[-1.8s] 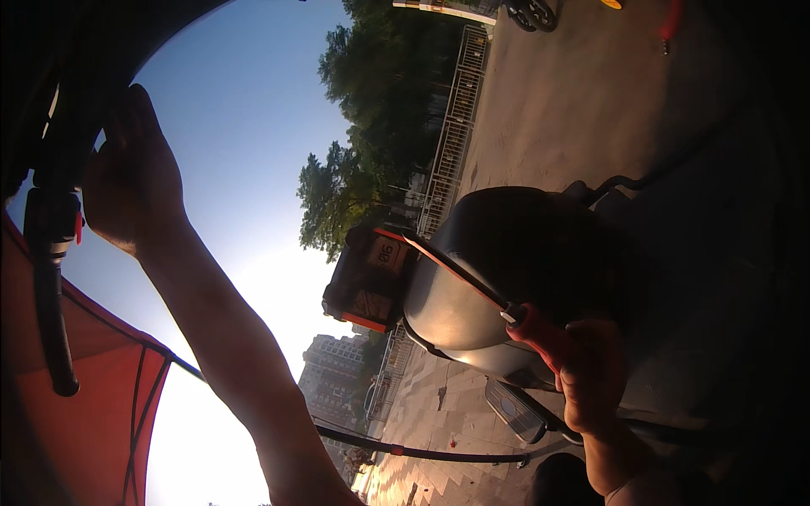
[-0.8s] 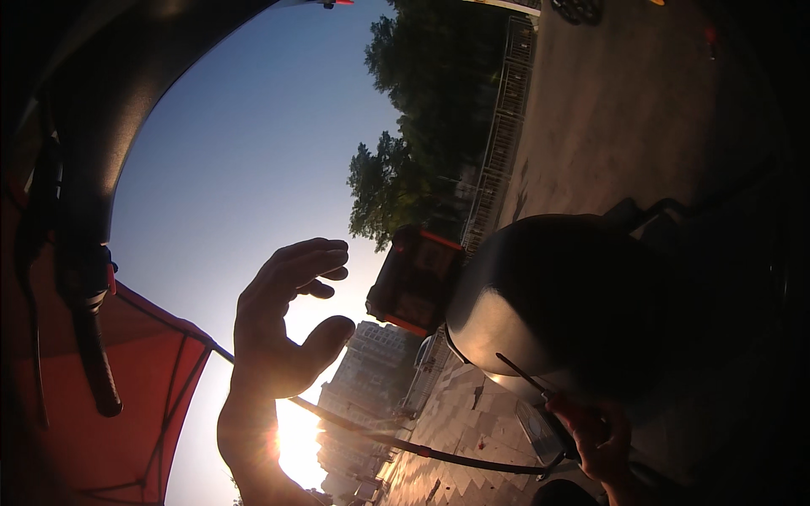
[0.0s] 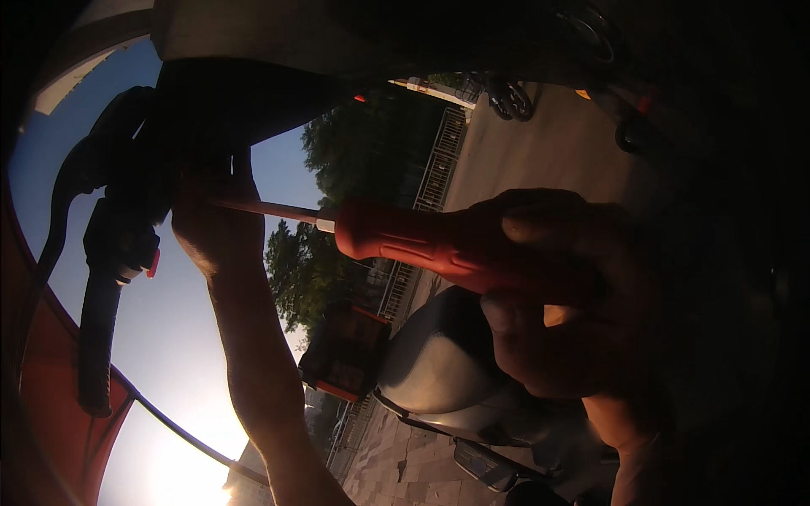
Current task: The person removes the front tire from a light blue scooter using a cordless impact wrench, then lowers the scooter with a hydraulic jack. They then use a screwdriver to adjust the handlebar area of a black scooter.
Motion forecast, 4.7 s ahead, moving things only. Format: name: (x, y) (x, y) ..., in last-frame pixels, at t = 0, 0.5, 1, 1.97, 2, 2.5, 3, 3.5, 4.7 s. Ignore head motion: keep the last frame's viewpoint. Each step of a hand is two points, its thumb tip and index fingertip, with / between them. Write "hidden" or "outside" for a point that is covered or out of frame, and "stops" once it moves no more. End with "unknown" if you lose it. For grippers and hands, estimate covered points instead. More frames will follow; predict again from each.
red-handled screwdriver: (380, 233) (311, 149) (303, 156) (292, 182) (295, 179) (303, 156) (311, 158) (310, 151) (325, 146)
left hand: (183, 165)/(194, 128) (186, 191)/(192, 138) (207, 179)/(194, 143) (217, 198)/(189, 163) (219, 196)/(194, 161) (227, 185)/(216, 151) (236, 186)/(220, 152) (222, 192)/(216, 155) (231, 171)/(221, 146)
right hand: (496, 328)/(509, 241) (398, 176)/(379, 83) (334, 148)/(360, 79) (371, 125)/(384, 125) (390, 97)/(391, 128) (403, 89)/(445, 110) (404, 82)/(446, 100) (410, 75)/(429, 84) (432, 85)/(438, 113)

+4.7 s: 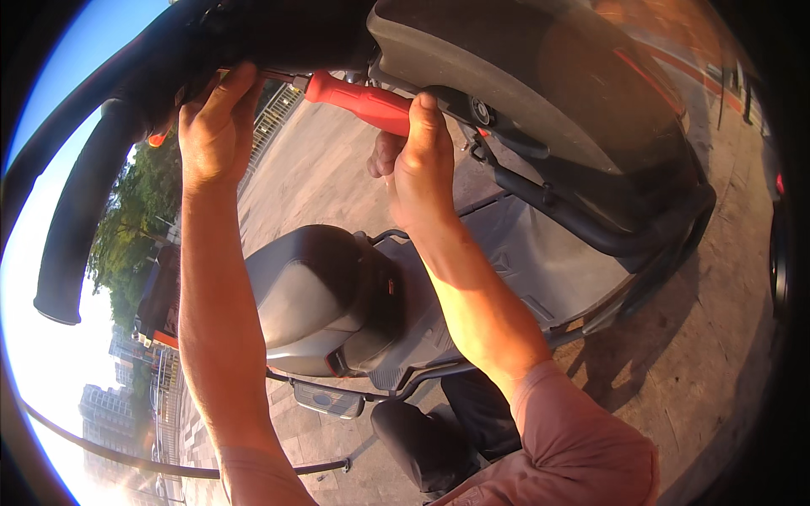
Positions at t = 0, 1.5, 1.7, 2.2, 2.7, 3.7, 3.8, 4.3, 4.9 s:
left hand: (236, 73)/(231, 49) (252, 71)/(266, 69) (249, 70)/(265, 68) (247, 68)/(263, 66) (229, 80)/(238, 68) (220, 83)/(232, 69) stops
right hand: (418, 98)/(398, 104) (425, 101)/(402, 101) (403, 111)/(396, 102) (425, 101)/(395, 101) (418, 106)/(384, 126) (436, 110)/(416, 100) (427, 102)/(403, 109) (417, 110)/(408, 106) (415, 110)/(406, 105)

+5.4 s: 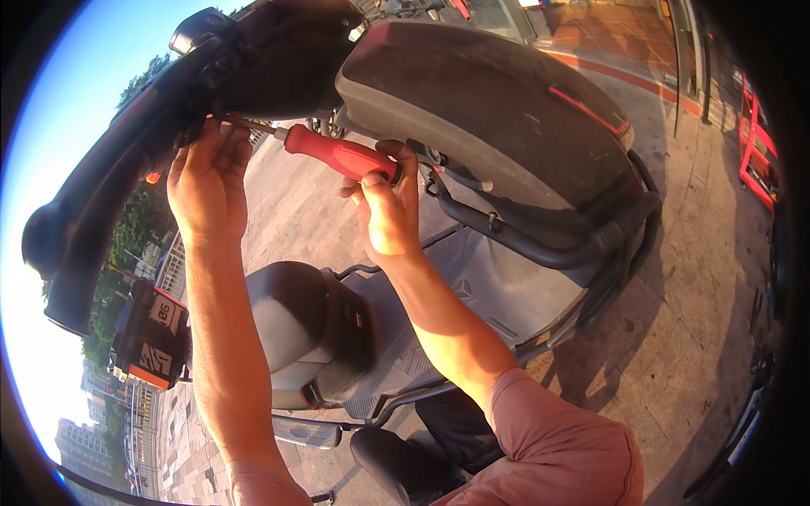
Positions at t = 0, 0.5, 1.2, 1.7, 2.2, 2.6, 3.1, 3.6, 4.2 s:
red-handled screwdriver: (305, 140) (303, 144) (302, 140) (316, 145) (382, 228) (414, 320) (371, 314) (450, 379) (749, 318)
left hand: (205, 129)/(215, 115) (204, 129)/(214, 114) (206, 132)/(220, 118) (201, 142)/(218, 128) (240, 201)/(252, 202) (385, 343)/(391, 345) (396, 338)/(401, 337) (415, 449)/(423, 448) (572, 450)/(573, 468)
right hand: (380, 152)/(373, 145) (372, 161)/(371, 146) (360, 168)/(377, 144) (374, 184)/(389, 155) (437, 255)/(445, 232) (459, 321)/(457, 313) (410, 312)/(406, 320) (500, 395)/(492, 400) unknown

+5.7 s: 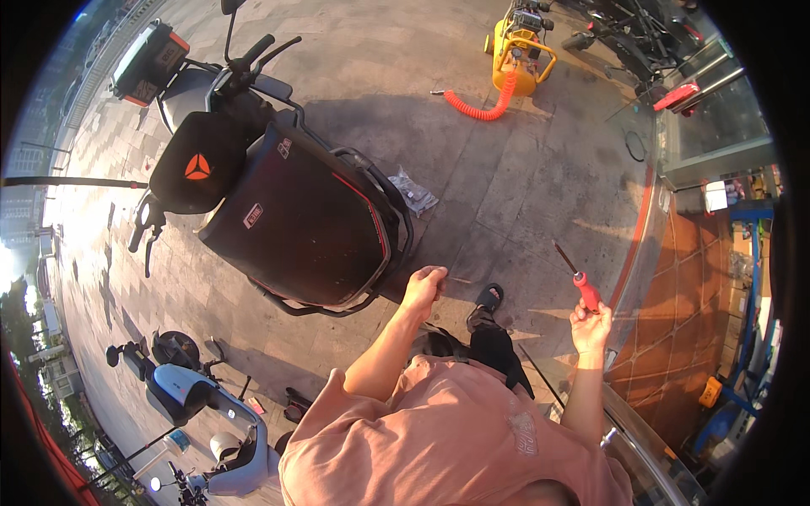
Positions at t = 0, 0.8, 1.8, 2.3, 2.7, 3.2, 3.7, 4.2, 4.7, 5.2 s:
red-handled screwdriver: (581, 281) (439, 52) (264, 117) (260, 138) (257, 136) (257, 125) (260, 126) (266, 126) (268, 127) (262, 130)
left hand: (443, 270)/(446, 273) (409, 114)/(410, 118) (308, 101)/(310, 115) (262, 106)/(268, 129) (242, 110)/(240, 129) (233, 100)/(232, 119) (232, 109)/(236, 124) stops
right hand: (600, 301)/(591, 294) (462, 42)/(457, 44) (263, 104)/(263, 110) (254, 141)/(262, 154) (260, 145)/(268, 162) (267, 136)/(278, 148) (273, 148)/(286, 142) (280, 153)/(292, 136) (280, 155)/(292, 138) (278, 139)/(282, 149)

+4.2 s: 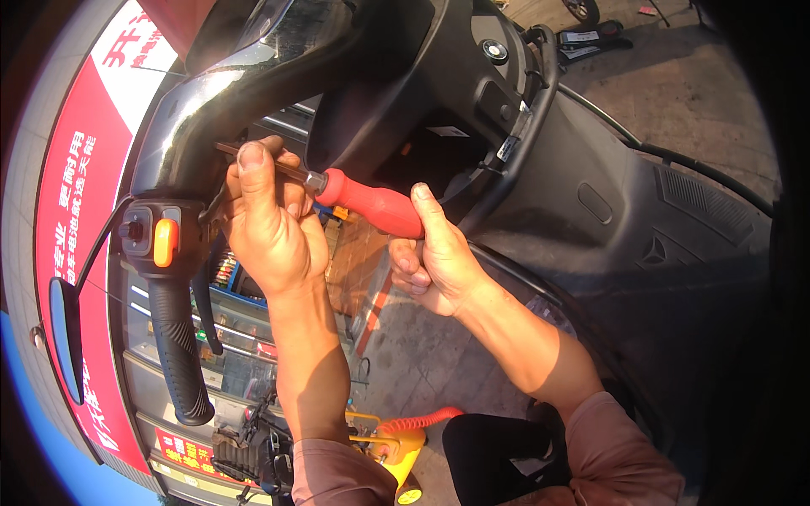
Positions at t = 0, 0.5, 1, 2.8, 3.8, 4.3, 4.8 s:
red-handled screwdriver: (334, 188) (334, 188) (340, 176) (361, 206) (362, 174) (348, 175) (342, 180)
left hand: (240, 155)/(272, 136) (238, 154)/(269, 132) (234, 158)/(273, 125) (113, 376)/(98, 333) (121, 346)/(107, 326) (124, 336)/(104, 314) (128, 333)/(107, 307)
right hand: (428, 186)/(381, 218) (427, 182)/(384, 213) (413, 210)/(389, 182) (424, 263)/(420, 198) (388, 236)/(401, 167) (387, 197)/(385, 177) (400, 180)/(368, 185)

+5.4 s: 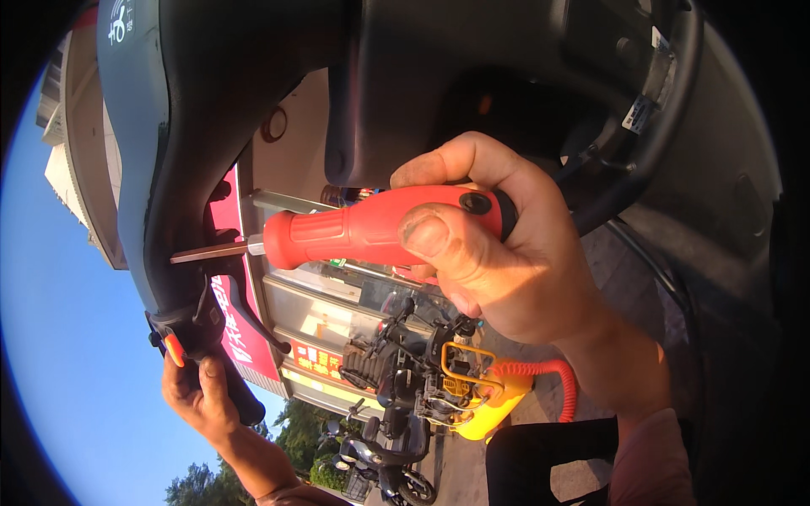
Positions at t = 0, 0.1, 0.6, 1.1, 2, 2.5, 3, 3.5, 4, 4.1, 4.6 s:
red-handled screwdriver: (324, 235) (323, 233) (327, 255) (328, 242) (424, 262) (402, 250) (396, 241) (376, 228) (374, 225) (379, 223) (315, 244)
left hand: (205, 361)/(183, 327) (207, 361)/(183, 326) (207, 362)/(185, 327) (216, 360)/(192, 322) (92, 293)/(109, 279) (89, 316)/(105, 284) (88, 326)/(97, 295) (96, 317)/(105, 284) (128, 299)/(145, 270) (138, 295)/(155, 269) (115, 304)/(134, 285)
right hand: (412, 227)/(410, 205) (420, 195)/(414, 208) (408, 280)/(395, 255) (413, 218)/(387, 220) (488, 318)/(524, 231) (439, 300)/(485, 214) (416, 288)/(458, 207) (401, 273)/(435, 195) (404, 263)/(435, 192) (413, 261)/(439, 190) (368, 265)/(402, 195)

